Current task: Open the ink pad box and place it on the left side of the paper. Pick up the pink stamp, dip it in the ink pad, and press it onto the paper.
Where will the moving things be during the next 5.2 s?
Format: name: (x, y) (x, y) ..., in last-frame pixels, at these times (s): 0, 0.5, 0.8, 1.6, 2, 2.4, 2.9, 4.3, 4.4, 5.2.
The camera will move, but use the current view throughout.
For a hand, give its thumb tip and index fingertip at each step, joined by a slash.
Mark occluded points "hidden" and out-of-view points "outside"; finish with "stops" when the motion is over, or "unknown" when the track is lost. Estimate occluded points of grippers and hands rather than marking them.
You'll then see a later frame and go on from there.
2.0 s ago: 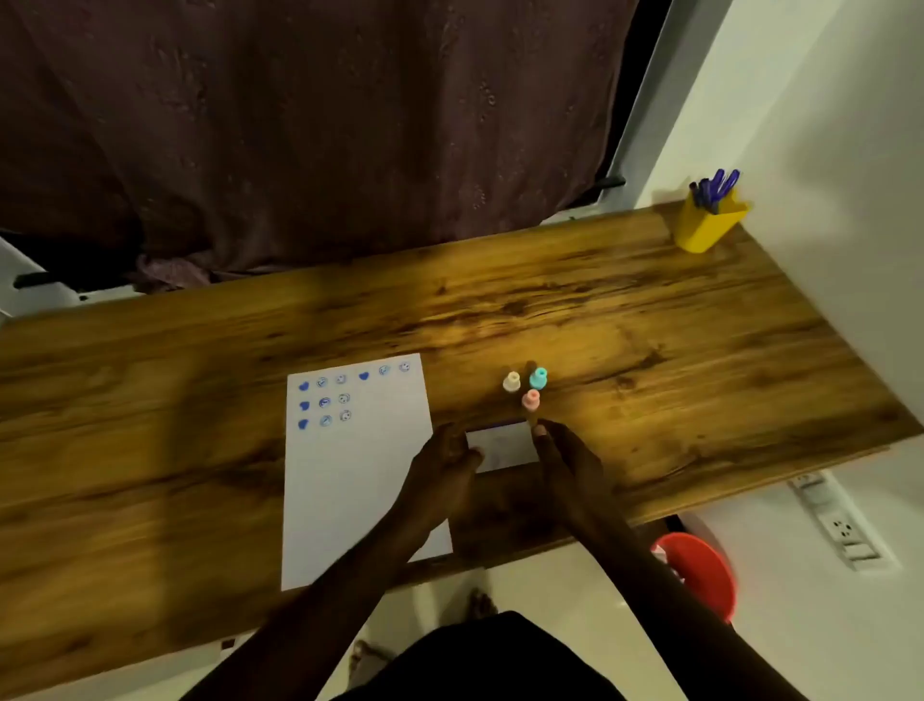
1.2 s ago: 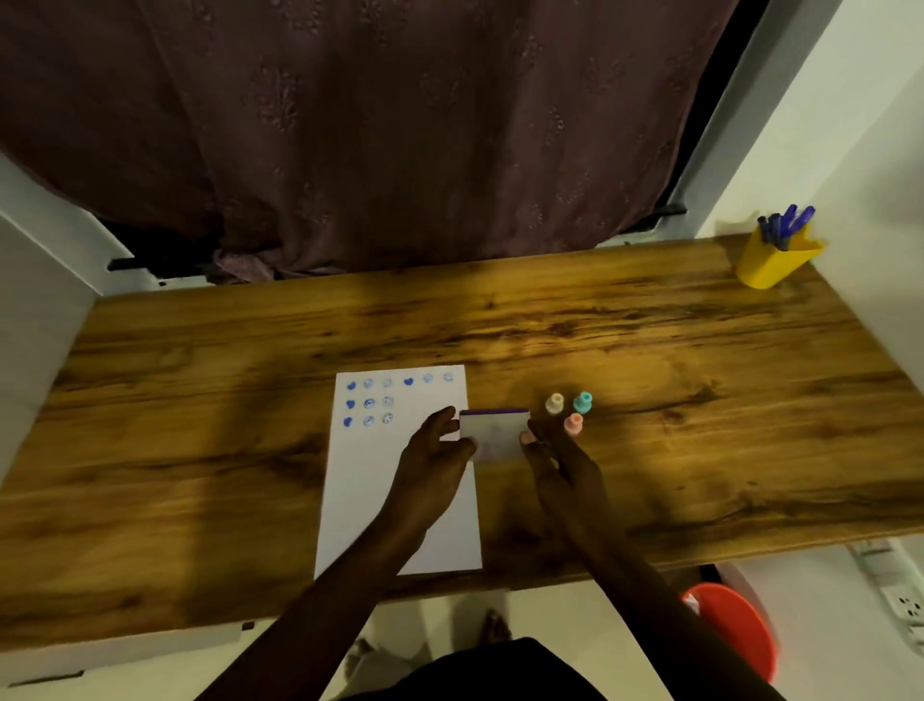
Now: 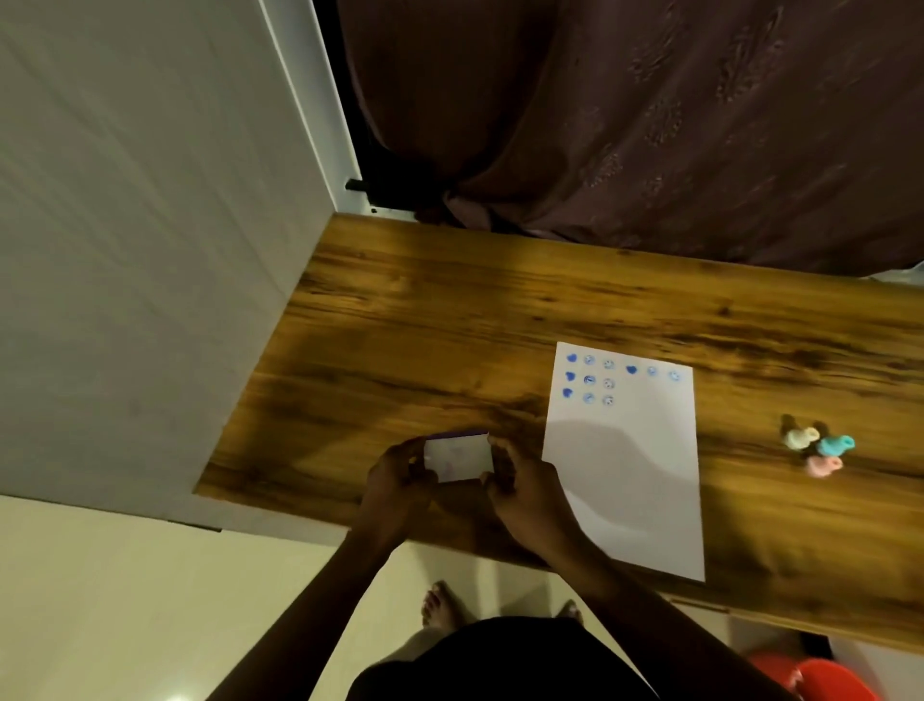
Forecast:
ink pad box with white lid: (458, 457) (465, 457) (466, 456) (460, 454) (457, 443) (456, 438) (461, 441) (454, 433) stops
pink stamp: (823, 465) (823, 465) (823, 465) (823, 465) (823, 465) (823, 465) (823, 465) (819, 464) (809, 457) (661, 428)
left hand: (427, 474)/(438, 441) (450, 488)/(455, 440) (452, 477)/(456, 439) (440, 433)/(460, 431) (443, 405)/(457, 392) (449, 405)/(453, 383) (469, 406)/(477, 379) (753, 457)/(749, 432) (757, 456)/(754, 432) (661, 443)/(675, 405)
right hand: (480, 474)/(489, 434) (486, 478)/(497, 427) (489, 475)/(500, 427) (492, 461)/(501, 424) (492, 459)/(498, 434) (495, 457)/(497, 435) (511, 452)/(517, 423) (830, 461)/(832, 458) (824, 454)/(830, 463) (672, 400)/(658, 424)

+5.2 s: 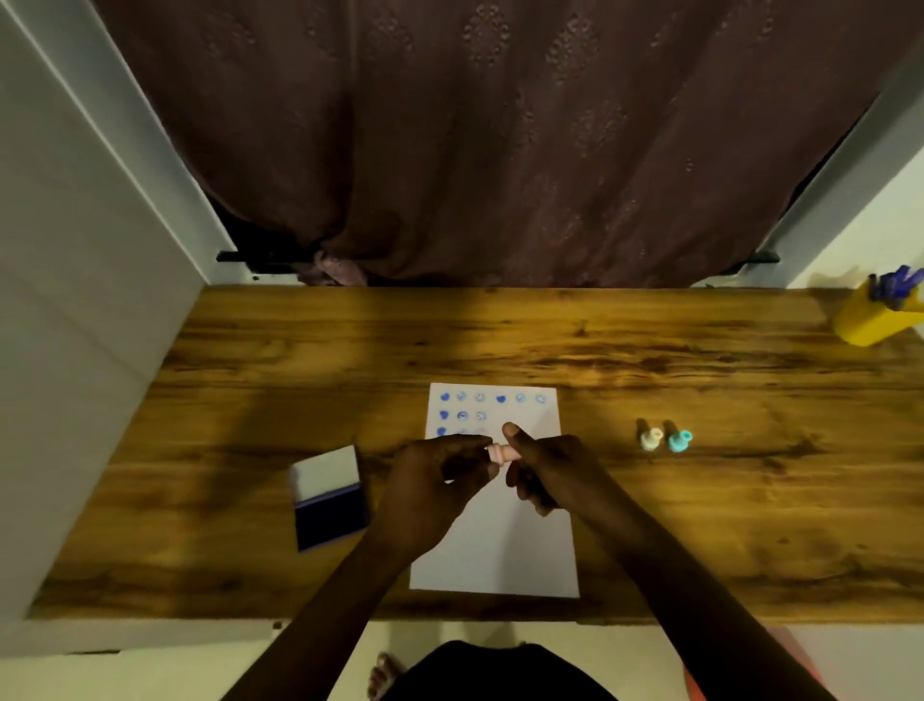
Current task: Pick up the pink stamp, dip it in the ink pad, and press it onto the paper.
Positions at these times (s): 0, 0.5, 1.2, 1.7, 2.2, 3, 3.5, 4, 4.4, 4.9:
pink stamp: (504, 454) (394, 475) (336, 506) (335, 496) (334, 485) (508, 404) (499, 408) (499, 407) (524, 384) (512, 470)
pink stamp cap: (492, 454) (351, 472) (252, 502) (266, 493) (285, 490) (405, 498) (411, 491) (408, 482) (420, 478) (486, 472)
left hand: (495, 469)/(499, 431) (354, 484)/(358, 474) (258, 511)/(260, 503) (266, 502)/(270, 492) (291, 499)/(293, 488) (412, 513)/(407, 495) (417, 505)/(410, 499) (413, 499)/(406, 489) (426, 488)/(422, 479) (490, 489)/(489, 451)
right hand: (504, 426)/(505, 450) (396, 467)/(416, 479) (336, 507)/(347, 487) (338, 508)/(341, 488) (338, 499)/(348, 479) (507, 405)/(512, 404) (498, 404)/(501, 395) (499, 406)/(503, 397) (518, 381)/(521, 385) (512, 475)/(506, 459)

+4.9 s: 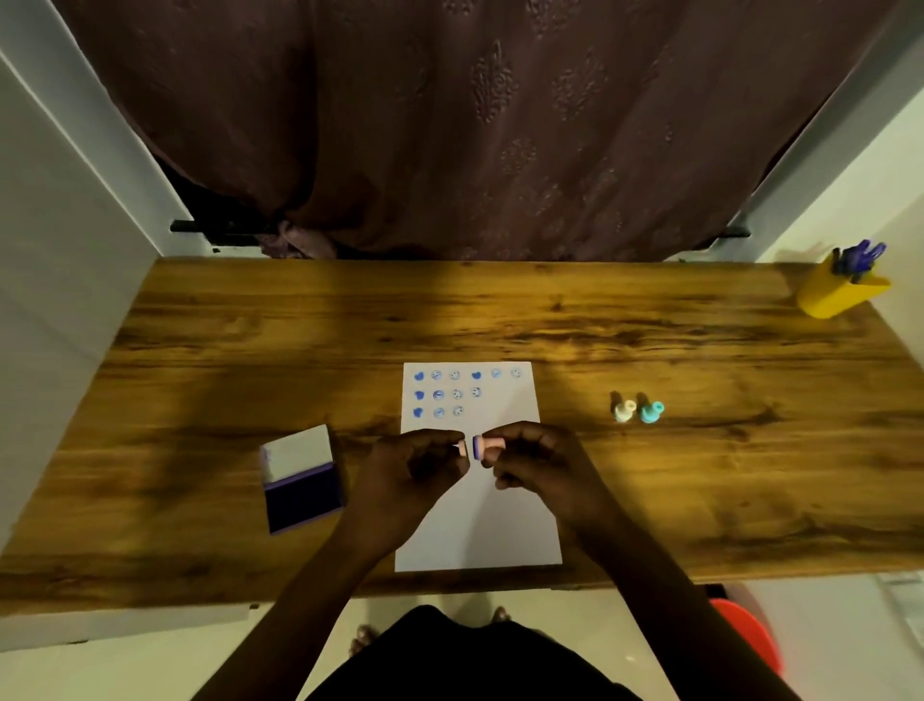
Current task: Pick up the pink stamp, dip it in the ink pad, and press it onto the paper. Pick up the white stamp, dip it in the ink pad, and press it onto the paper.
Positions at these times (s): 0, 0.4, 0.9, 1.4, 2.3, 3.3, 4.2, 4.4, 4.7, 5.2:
pink stamp: (488, 445) (498, 453) (524, 446) (588, 428) stops
white stamp: (625, 411) (625, 411) (625, 411) (625, 411) (608, 388) (400, 470) (280, 509) (282, 509) (280, 514) (276, 505)
pink stamp cap: (462, 448) (484, 454) hidden hidden hidden hidden hidden hidden hidden hidden
white stamp cap: hidden hidden hidden hidden hidden (391, 474) (162, 559) (154, 556) (158, 547) (176, 531)
left hand: (466, 465)/(465, 426) (485, 469)/(489, 423) (515, 466)/(518, 432) (507, 465)/(506, 443) (509, 461)/(510, 440) (397, 486)/(388, 456) (168, 568)/(162, 548) (157, 566)/(156, 545) (159, 558)/(160, 537) (181, 544)/(176, 523)
right hand: (488, 450)/(482, 435) (498, 458)/(488, 444) (528, 439)/(530, 452) (588, 430)/(588, 422) (612, 388)/(611, 386) (401, 449)/(405, 480) (273, 517)/(276, 490) (279, 517)/(274, 493) (284, 516)/(281, 515) (273, 512)/(271, 489)

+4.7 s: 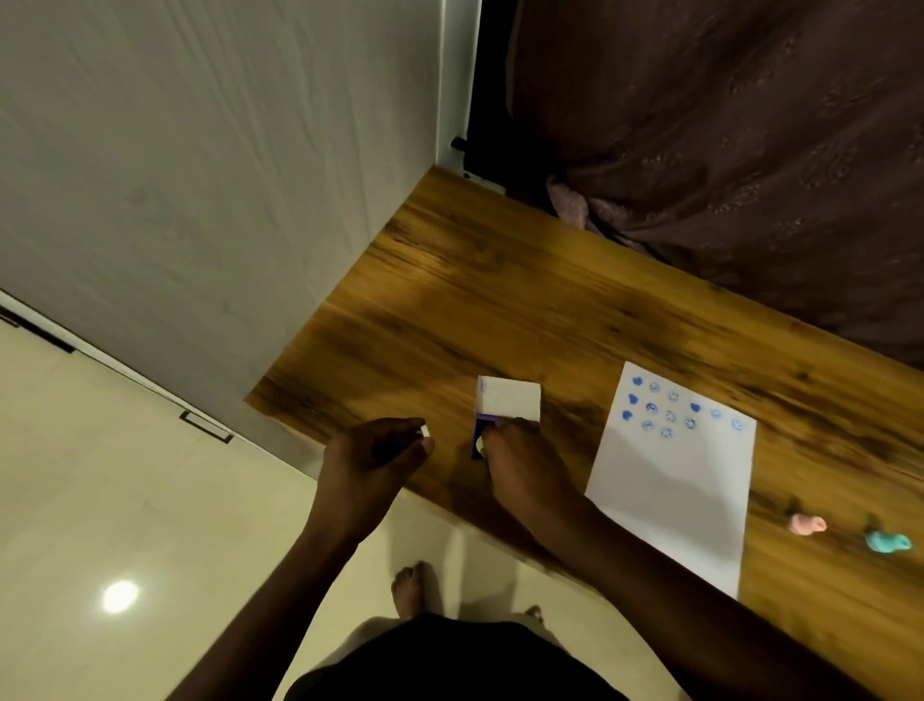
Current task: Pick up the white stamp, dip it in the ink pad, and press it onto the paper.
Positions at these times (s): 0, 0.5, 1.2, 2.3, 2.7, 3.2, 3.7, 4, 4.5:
white stamp: (481, 444) (488, 438) (721, 436) (714, 428) (742, 420) (790, 503) (812, 536) (815, 556) (858, 527)
white stamp cap: (424, 431) (454, 428) (597, 453) (641, 450) (657, 449) (748, 489) (799, 529) (811, 552) hidden
left hand: (426, 441)/(425, 422) (457, 442)/(453, 421) (599, 475)/(602, 450) (649, 474)/(651, 460) (652, 464)/(675, 446) (738, 506)/(767, 469) (785, 540)/(848, 509) (810, 572)/(854, 542) (797, 566)/(820, 547)
right hand: (496, 451)/(489, 447) (494, 444)/(496, 422) (720, 436)/(722, 457) (709, 437)/(718, 423) (740, 421)/(745, 429) (792, 509)/(783, 492) (808, 541)/(792, 525) (823, 554)/(800, 561) (867, 532)/(869, 534)

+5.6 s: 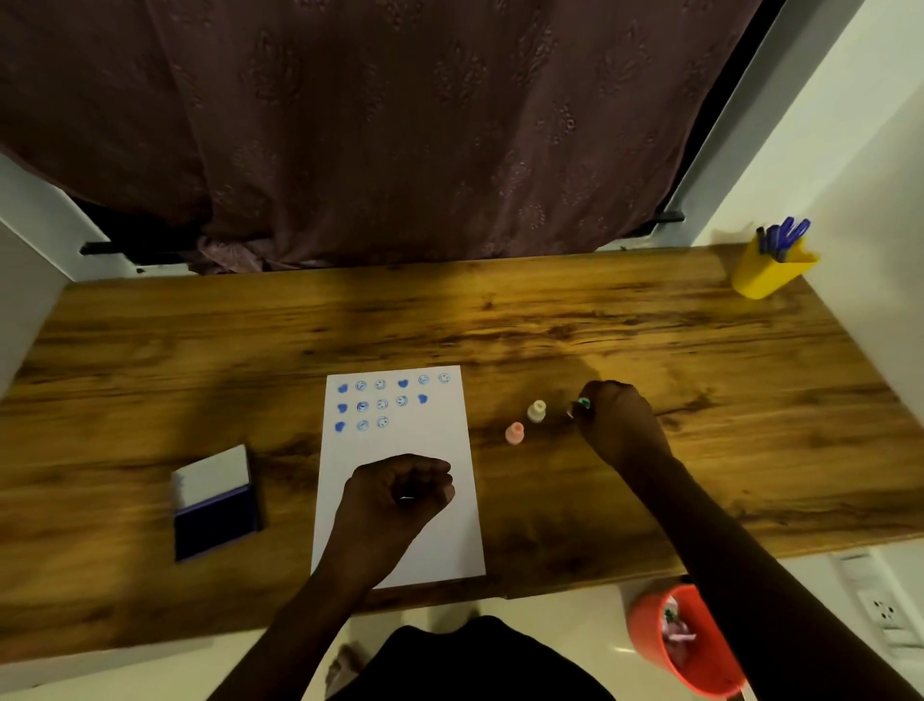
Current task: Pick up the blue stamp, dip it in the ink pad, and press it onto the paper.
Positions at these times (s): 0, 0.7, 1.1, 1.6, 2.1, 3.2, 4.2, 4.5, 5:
blue stamp: (580, 405) (406, 474) (345, 477) (233, 505) (227, 525) (318, 424) (444, 391) (446, 391) (445, 352)
blue stamp cap: hidden (398, 473) (316, 489) (161, 556) (100, 573) (190, 545) (274, 513) (302, 502) (297, 504)
left hand: (454, 488)/(455, 469) (400, 490)/(393, 442) (322, 508)/(318, 479) (174, 568)/(158, 529) (113, 583)/(101, 562) (198, 562)/(192, 529) (289, 528)/(271, 510) (308, 515)/(299, 508) (310, 517)/(296, 492)
right hand: (573, 406)/(586, 410) (412, 452)/(412, 466) (350, 481)/(341, 462) (229, 512)/(239, 494) (226, 538)/(224, 497) (307, 431)/(325, 422) (441, 398)/(446, 380) (443, 399)/(449, 383) (438, 354)/(445, 358)

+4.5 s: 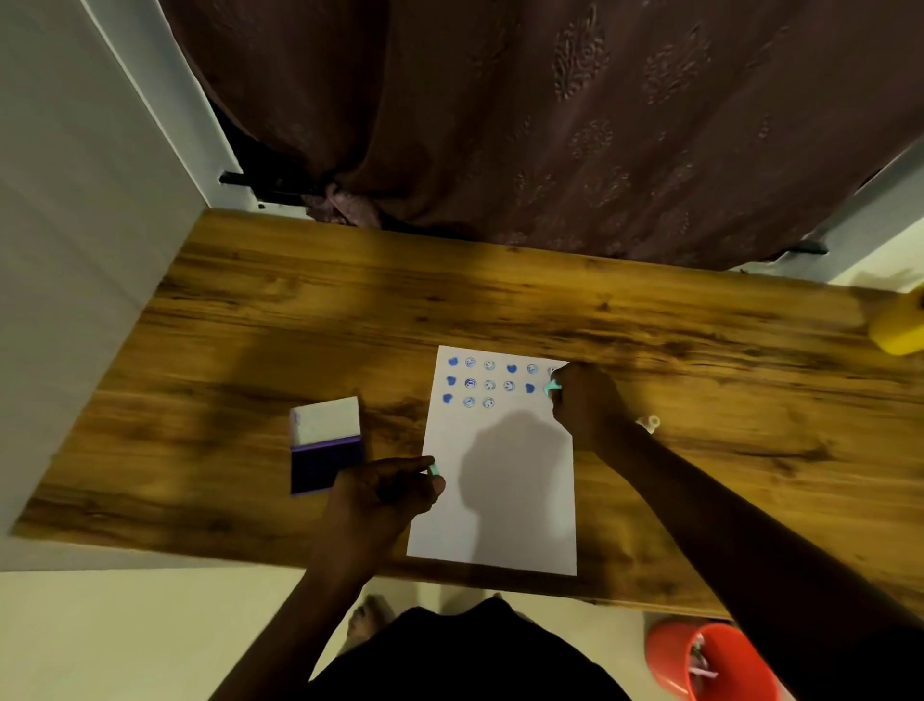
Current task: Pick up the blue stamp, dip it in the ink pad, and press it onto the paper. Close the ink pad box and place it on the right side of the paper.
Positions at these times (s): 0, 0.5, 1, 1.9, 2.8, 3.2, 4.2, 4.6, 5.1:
blue stamp: (554, 386) (580, 351) (565, 471) (609, 488) (669, 453) (663, 455) (648, 459) stops
blue stamp cap: (433, 470) (439, 472) (527, 467) (598, 487) hidden hidden hidden hidden hidden
left hand: (438, 484)/(431, 474) (444, 487)/(445, 461) (524, 488)/(536, 443) (593, 505)/(607, 459) (539, 489)/(543, 463) (478, 469)/(479, 447) (268, 456)/(270, 447) (286, 451)/(289, 458) (285, 450)/(295, 441)
right hand: (549, 394)/(556, 379) (572, 350)/(575, 355) (564, 479)/(558, 459) (618, 486)/(610, 489) (661, 453)/(670, 446) (610, 416)/(611, 412) (362, 423)/(370, 422) (351, 424)/(365, 416) (353, 430)/(359, 426)

